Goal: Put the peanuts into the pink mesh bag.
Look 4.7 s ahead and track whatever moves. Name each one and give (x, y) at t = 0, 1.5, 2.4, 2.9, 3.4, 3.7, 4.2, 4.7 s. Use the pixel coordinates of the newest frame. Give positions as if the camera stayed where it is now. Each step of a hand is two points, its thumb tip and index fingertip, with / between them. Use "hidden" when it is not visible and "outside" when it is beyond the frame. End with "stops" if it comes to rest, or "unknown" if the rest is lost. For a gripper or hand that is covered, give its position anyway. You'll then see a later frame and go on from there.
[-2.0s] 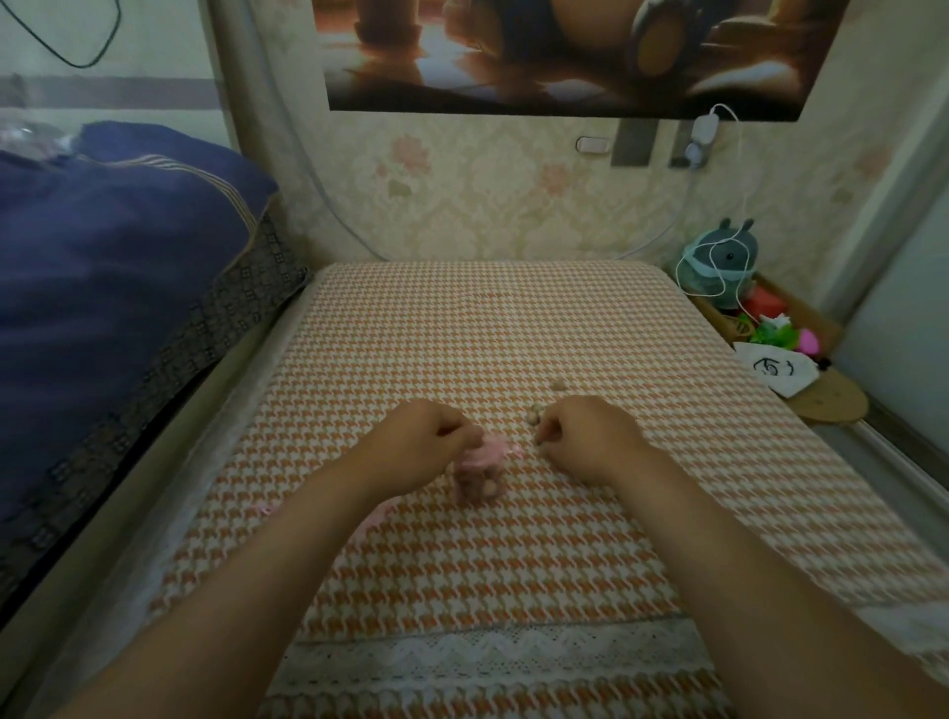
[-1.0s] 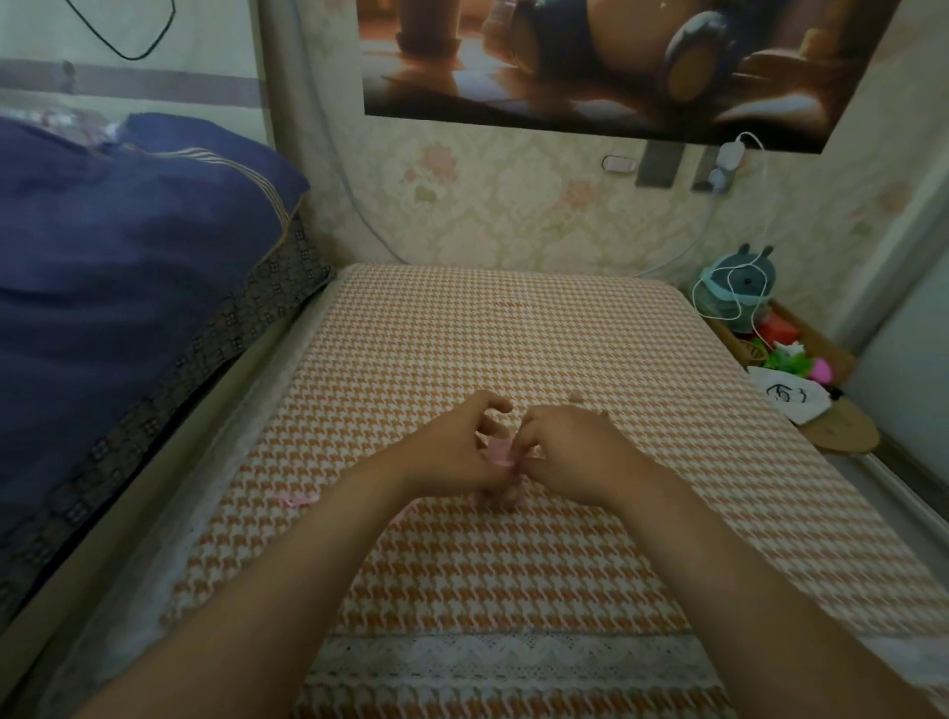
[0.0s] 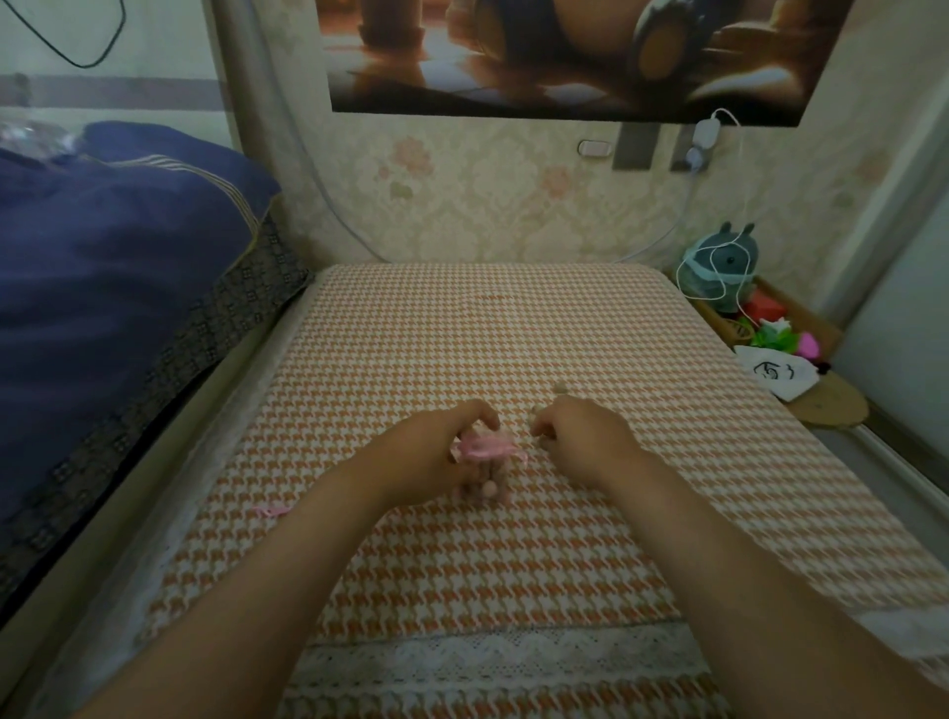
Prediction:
pink mesh drawstring bag: (485, 464) (479, 461) (473, 481) (466, 471) (458, 469) (455, 470) (465, 507) (468, 513)
left hand: (483, 468)/(496, 430) (489, 497)/(489, 428) (450, 474)/(448, 476) (406, 452)/(405, 469) (389, 445)/(384, 465) (407, 441)/(423, 454) (451, 442)/(451, 461) (473, 466)/(479, 477)
right hand: (549, 435)/(531, 434) (482, 455)/(480, 447) (506, 452)/(506, 467) (526, 442)/(528, 450) (531, 445)/(526, 458) (516, 431)/(514, 440) (495, 434)/(489, 448) (453, 451)/(456, 452)

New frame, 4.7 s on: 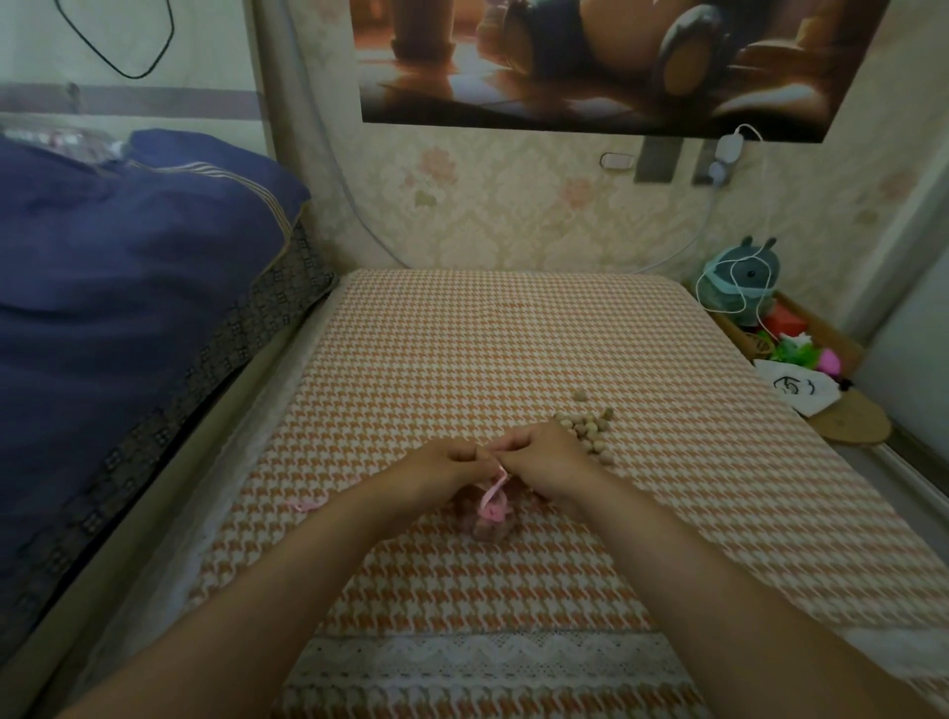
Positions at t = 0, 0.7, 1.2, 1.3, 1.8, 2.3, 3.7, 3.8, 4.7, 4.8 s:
left hand: (498, 469)/(504, 480) (488, 468)/(488, 478) (464, 492)/(468, 486) (462, 492)/(467, 485) (469, 494)/(466, 498) (454, 482)/(460, 482) (476, 476)/(471, 459) (479, 474)/(472, 453) (483, 481)/(482, 468) (485, 482)/(483, 472)
right hand: (478, 454)/(480, 454) (483, 490)/(480, 489) (493, 467)/(492, 481) (496, 470)/(494, 480) (506, 489)/(504, 492) (487, 487)/(487, 492) (504, 470)/(489, 477) (506, 460)/(486, 465) (481, 458)/(477, 467) (490, 459)/(485, 467)

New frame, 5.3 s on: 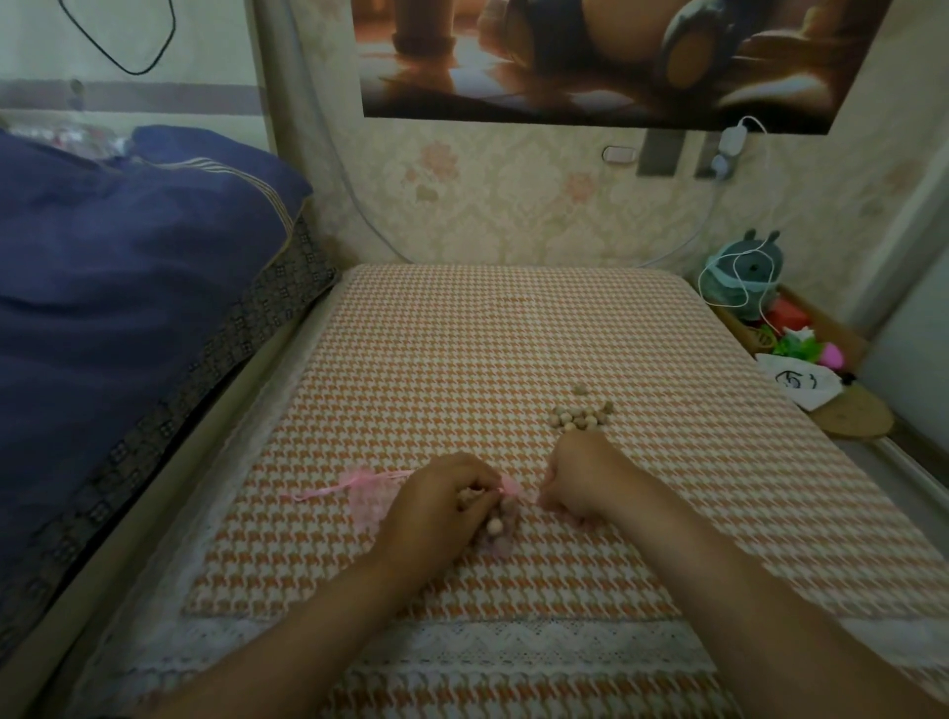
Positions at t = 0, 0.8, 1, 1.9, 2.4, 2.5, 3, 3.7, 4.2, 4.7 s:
left hand: (496, 492)/(501, 494) (509, 466)/(511, 465) (505, 466)/(489, 441) (507, 478)/(517, 472) (507, 475)/(508, 486) (501, 480)/(503, 489) (506, 490)/(498, 493) (508, 494)/(506, 494) (500, 484)/(501, 491) (503, 484)/(509, 500)
right hand: (541, 496)/(556, 502) (502, 472)/(481, 454) (499, 472)/(480, 451) (513, 483)/(519, 460) (509, 481)/(511, 466) (509, 487)/(507, 471) (497, 477)/(494, 476) (513, 488)/(510, 504) (511, 479)/(510, 499) (511, 495)/(499, 483)

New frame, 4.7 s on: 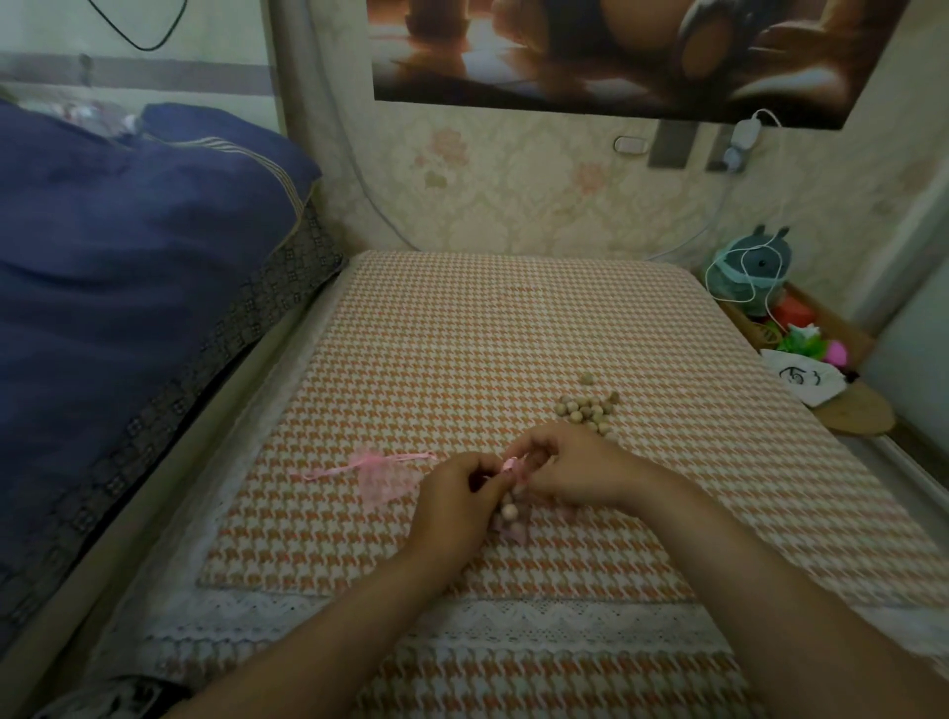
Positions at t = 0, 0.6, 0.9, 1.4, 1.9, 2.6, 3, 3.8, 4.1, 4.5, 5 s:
pink mesh drawstring bag: (512, 507) (512, 508) (520, 509) (521, 510) (528, 506) (525, 511) (521, 514) (513, 519) (519, 523) (514, 470) (514, 474)
left hand: (511, 467)/(517, 483) (512, 470)/(520, 485) (524, 462)/(533, 475) (520, 468)/(532, 476) (518, 475)/(524, 474) (519, 487)/(527, 491) (528, 480)/(529, 471) (487, 480)/(493, 493) (487, 492)/(489, 510) (479, 453)/(485, 468) (463, 449)/(469, 463)
right hand: (518, 478)/(507, 466) (530, 469)/(532, 486) (524, 487)/(518, 487) (522, 460)/(516, 457) (524, 461)/(520, 467) (533, 470)/(522, 480) (530, 476)/(516, 482) (546, 498)/(542, 497) (538, 503)/(543, 521) (535, 448)/(535, 460) (543, 458)/(542, 470)

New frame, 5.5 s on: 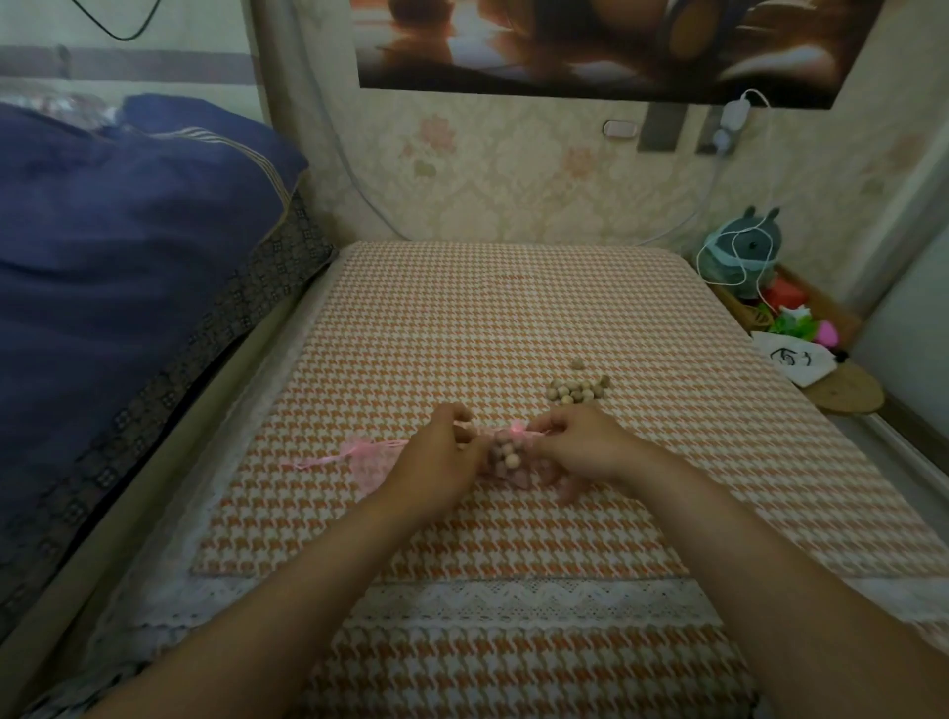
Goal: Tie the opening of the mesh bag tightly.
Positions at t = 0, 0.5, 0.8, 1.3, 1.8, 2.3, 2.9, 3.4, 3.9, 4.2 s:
pink mesh drawstring bag: (512, 454) (459, 383) (384, 387) (367, 403) stops
pink mesh drawstring bag: (371, 464) (371, 464) (371, 464) (371, 464) (412, 457) (484, 427) (505, 424) (487, 419) (492, 451) (487, 456)
left hand: (487, 432)/(474, 420) (454, 402)/(441, 371) (383, 409)/(379, 388) (370, 433)/(346, 453) (423, 455)/(416, 420) (486, 417)/(487, 402) (501, 399)/(492, 405) (469, 393)/(474, 408) (481, 407)/(503, 417) (485, 409)/(481, 434)
right hand: (520, 438)/(522, 438) (450, 402)/(462, 370) (379, 413)/(379, 391) (375, 396)/(397, 362) (412, 447)/(406, 422) (492, 386)/(494, 415) (502, 396)/(500, 407) (506, 400)/(505, 391) (503, 441)/(510, 439) (497, 431)/(504, 437)

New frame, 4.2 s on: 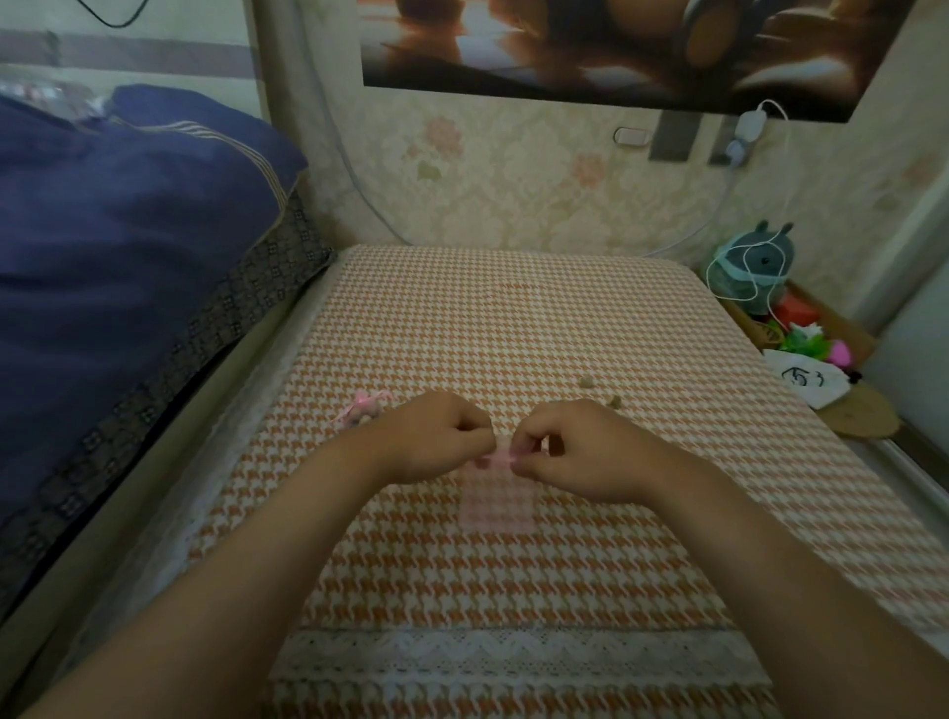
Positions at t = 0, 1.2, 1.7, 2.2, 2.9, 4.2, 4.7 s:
pink mesh drawstring bag: (497, 494) (547, 437) (544, 440) (533, 448) (520, 428) (538, 443) (607, 445)
left hand: (494, 438)/(489, 466) (531, 393)/(529, 415) (534, 418)/(537, 406) (527, 414)/(529, 416) (510, 398)/(515, 407) (535, 414)/(549, 409) (543, 400)/(565, 382)
right hand: (506, 462)/(514, 469) (641, 450)/(622, 431) (575, 390)/(574, 379) (540, 410)/(528, 416) (589, 377)/(574, 367) (553, 404)/(546, 421) (637, 402)/(665, 432)

